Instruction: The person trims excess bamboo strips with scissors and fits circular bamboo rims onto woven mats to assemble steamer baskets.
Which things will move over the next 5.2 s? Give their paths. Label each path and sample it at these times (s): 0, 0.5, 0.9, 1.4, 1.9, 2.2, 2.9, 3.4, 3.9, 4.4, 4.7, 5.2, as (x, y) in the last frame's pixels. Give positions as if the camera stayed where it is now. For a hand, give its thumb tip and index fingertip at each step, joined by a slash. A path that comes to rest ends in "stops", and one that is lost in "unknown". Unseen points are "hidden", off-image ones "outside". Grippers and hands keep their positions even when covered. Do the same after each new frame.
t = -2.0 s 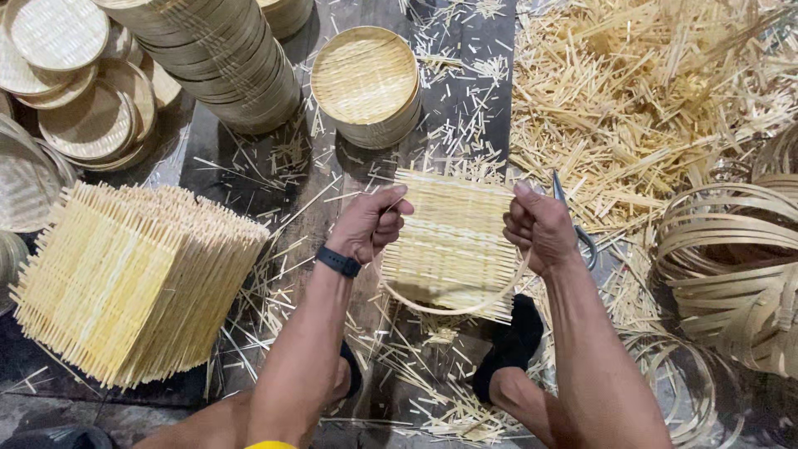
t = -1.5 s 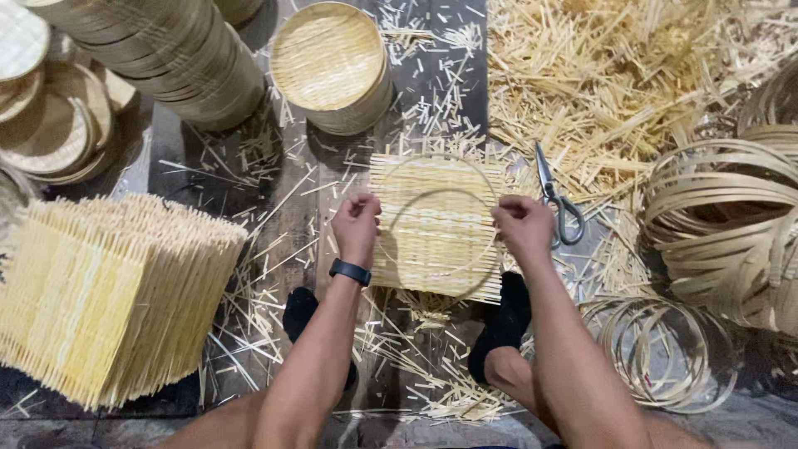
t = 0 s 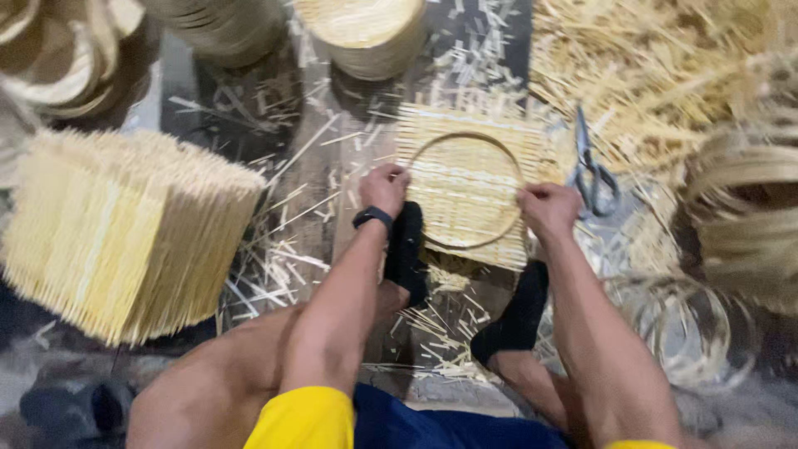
thin bamboo rim hoop: (464, 190) (480, 190) (475, 200) (467, 195) (458, 217) (463, 217) hidden hidden hidden hidden hidden hidden
woven bamboo mat (basket tray): (468, 187) (468, 187) (469, 190) (470, 185) (450, 210) (459, 211) (460, 220) (470, 205) (464, 202) (463, 207) (472, 200) (484, 206)
metal scissors: (590, 168) (590, 168) (590, 168) (590, 168) (590, 168) (590, 168) (585, 198) (574, 211) (522, 249) (535, 233) (539, 212) (527, 201)
round wooden mold with block base: hidden hidden hidden hidden hidden hidden (453, 213) (454, 207) (456, 207) (460, 213) (469, 205) (476, 210)
left hand: (406, 176)/(402, 173) (418, 176)/(413, 173) (476, 146)/(475, 135) (463, 141)/(464, 141) (465, 143)/(463, 143) (468, 141)/(461, 145) (422, 259)/(434, 240) (480, 225)/(458, 192) (476, 229)/(440, 179) (478, 230)/(446, 177) (486, 222)/(457, 168) (473, 241)/(479, 171)
right hand: (521, 193)/(528, 190) (535, 187)/(544, 185) (430, 252)/(437, 204) (424, 249)/(426, 209) (478, 152)/(488, 165) (491, 164)/(487, 161) (581, 234)/(593, 238) (562, 248)/(570, 236) (504, 239)/(510, 256) (534, 248)/(558, 234) (536, 229)/(563, 219) (537, 218)/(558, 204)

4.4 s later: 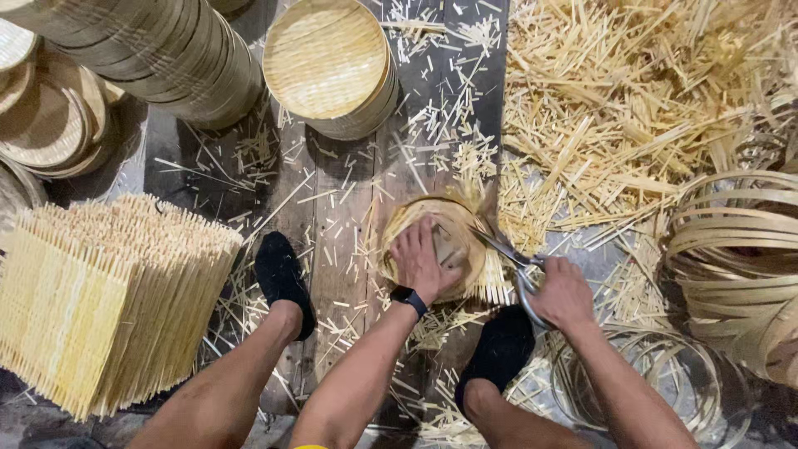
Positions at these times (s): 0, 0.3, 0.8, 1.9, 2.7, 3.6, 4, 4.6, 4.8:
woven bamboo mat (basket tray): (435, 247) (441, 241) (449, 245) (448, 250) (442, 257) (443, 265) stops
metal scissors: (517, 266) (523, 245) (515, 233) (532, 238) (522, 243) (505, 235) (502, 235) (512, 241) (496, 239)
round wooden mold with block base: (440, 247) (448, 239) (453, 244) (450, 250) (444, 258) (446, 269) (445, 267) (443, 266) (444, 273)
left hand: (459, 264)/(425, 212) (466, 256)/(435, 203) (454, 276)/(457, 206) (442, 284)/(474, 232) (462, 288)/(461, 244) (446, 296)/(464, 235) (459, 283)/(449, 223) (434, 296)/(465, 251) (432, 303)/(469, 263)
right hand: (518, 281)/(543, 266) (520, 261)/(549, 250) (522, 249)/(544, 234) (532, 251)/(555, 241) (529, 254)/(541, 241) (520, 252)/(539, 238) (515, 254)/(536, 235) (520, 257)/(545, 251) (510, 259)/(530, 248)

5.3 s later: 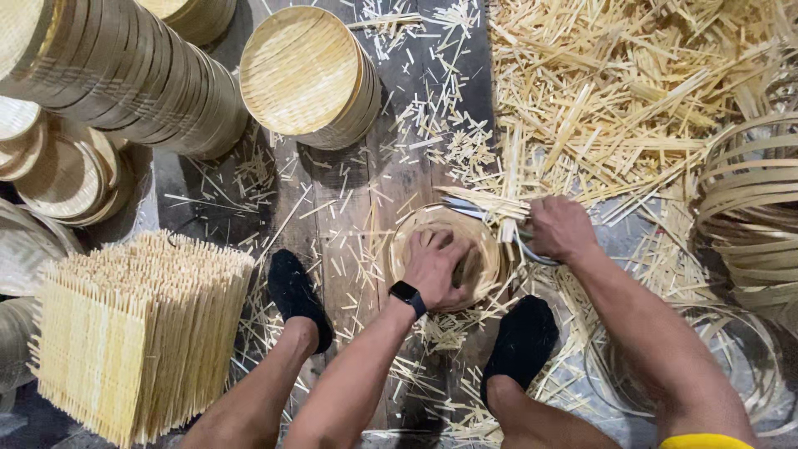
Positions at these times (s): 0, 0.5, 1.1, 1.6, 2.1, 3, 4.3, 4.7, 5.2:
woven bamboo mat (basket tray): (445, 258) (448, 257) (465, 259) (473, 245) (483, 213) (510, 208) (394, 206) (426, 221) (455, 219)
metal scissors: (501, 217) (589, 187) (612, 179) stops
round wooden mold with block base: (451, 261) (446, 259) (463, 265) (478, 246) (490, 214) (556, 252) (480, 241) (491, 246) (481, 275)
left hand: (464, 287)/(470, 241) (426, 213)/(420, 208) (457, 205)/(450, 204) (427, 235)/(424, 235) (463, 252)/(465, 244) (473, 208)/(471, 187) (328, 180)/(335, 198) (365, 184)/(377, 193) (409, 177)/(396, 166)
right hand: (529, 229)/(544, 218) (572, 226)/(607, 207) (506, 241)/(515, 243) (526, 243)/(531, 249) (525, 241)/(528, 248) (488, 253)/(541, 212) (530, 249)/(511, 223) (517, 257)/(523, 239) (523, 282)/(525, 282)

